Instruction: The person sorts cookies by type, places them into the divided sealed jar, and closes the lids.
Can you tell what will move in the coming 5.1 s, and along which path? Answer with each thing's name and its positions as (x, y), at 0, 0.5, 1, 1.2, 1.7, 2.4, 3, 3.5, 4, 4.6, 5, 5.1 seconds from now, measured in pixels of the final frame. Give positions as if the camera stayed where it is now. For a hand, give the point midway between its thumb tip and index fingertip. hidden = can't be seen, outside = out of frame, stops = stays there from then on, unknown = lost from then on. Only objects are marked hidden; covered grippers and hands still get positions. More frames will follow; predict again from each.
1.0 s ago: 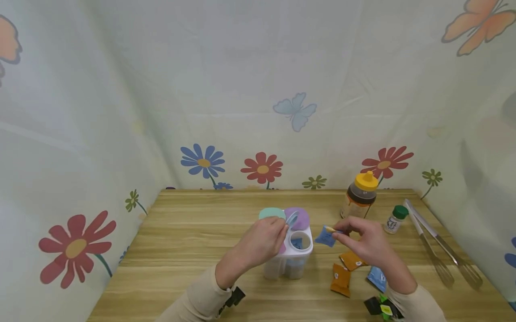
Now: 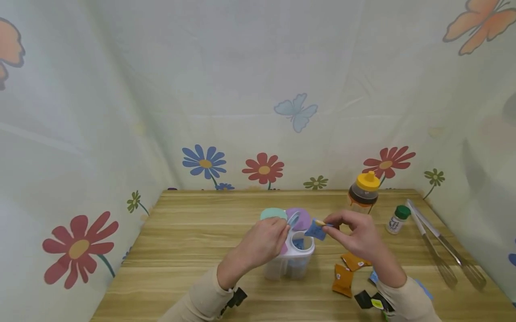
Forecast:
blue cookie packet with yellow edge: (316, 230) (304, 234) (300, 239) stops
right hand: (318, 226) (306, 228) (299, 235) (299, 238) (297, 237) (299, 237) (310, 234) (321, 236) (330, 236) (342, 239) (350, 245) (351, 246)

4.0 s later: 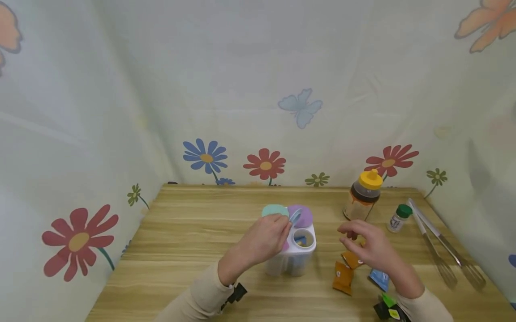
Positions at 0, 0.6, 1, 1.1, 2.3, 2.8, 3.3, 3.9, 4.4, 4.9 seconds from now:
orange cookie packet: (375, 250) (375, 250) (375, 250) (375, 250) (375, 250) (375, 250) (375, 250) (374, 250) (388, 254) (384, 255)
right hand: (332, 234) (344, 237) (351, 243) (353, 244) (364, 252) (368, 253) (368, 256) (368, 260) (371, 267) (369, 268)

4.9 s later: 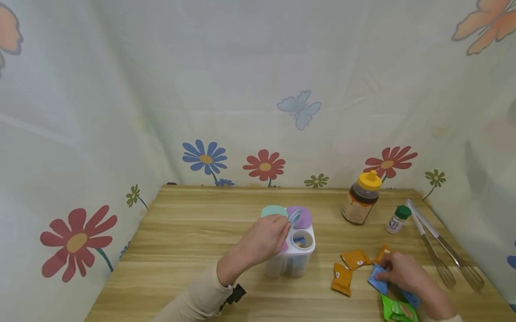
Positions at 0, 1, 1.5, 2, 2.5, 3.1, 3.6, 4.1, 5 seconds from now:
blue cookie packet: (378, 278) (371, 271) (368, 264) (360, 258) (354, 252) (352, 245) (348, 242) (345, 237) (343, 232)
orange cookie packet: (383, 256) hidden hidden (383, 268) stops
right hand: (368, 270) (364, 265) (362, 257) (358, 251) (352, 246) (351, 241) (348, 239) (346, 235) (345, 228)

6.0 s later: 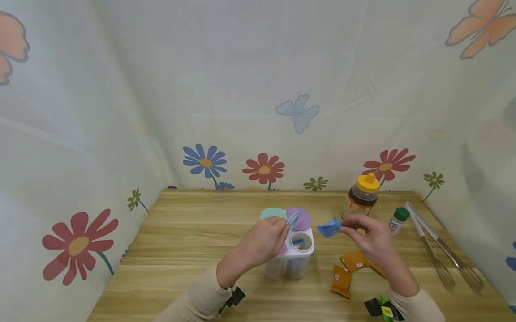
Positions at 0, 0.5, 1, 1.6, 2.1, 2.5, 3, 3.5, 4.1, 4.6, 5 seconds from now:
blue cookie packet: (330, 228) (326, 226) (321, 223) (314, 222) (310, 223) (307, 224) (304, 227) (302, 229) (301, 236) (298, 241) (298, 242)
right hand: (334, 226) (331, 223) (327, 220) (319, 220) (314, 221) (311, 222) (308, 225) (306, 227) (304, 237) (299, 243) (298, 247)

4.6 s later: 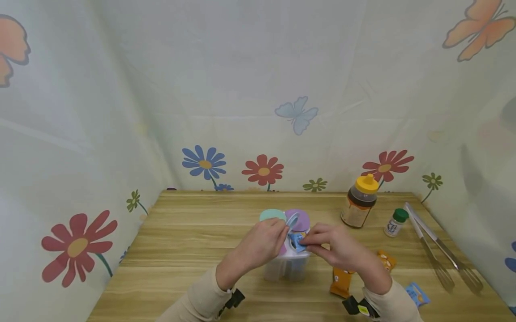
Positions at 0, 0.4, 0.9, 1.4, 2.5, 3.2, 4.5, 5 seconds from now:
right hand: (298, 244) (297, 248) (302, 253) (298, 241) (308, 239) (323, 242) (351, 245) (359, 247)

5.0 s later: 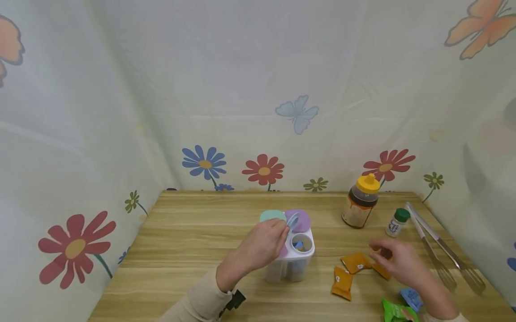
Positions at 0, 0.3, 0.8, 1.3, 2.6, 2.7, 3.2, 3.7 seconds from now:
blue cookie packet: (411, 299) (411, 299) (411, 299) (411, 299) (421, 303) (421, 303) (427, 310) (434, 313)
right hand: (360, 248) (365, 252) (372, 254) (381, 258) (400, 281) (401, 281) (405, 286) (406, 290)

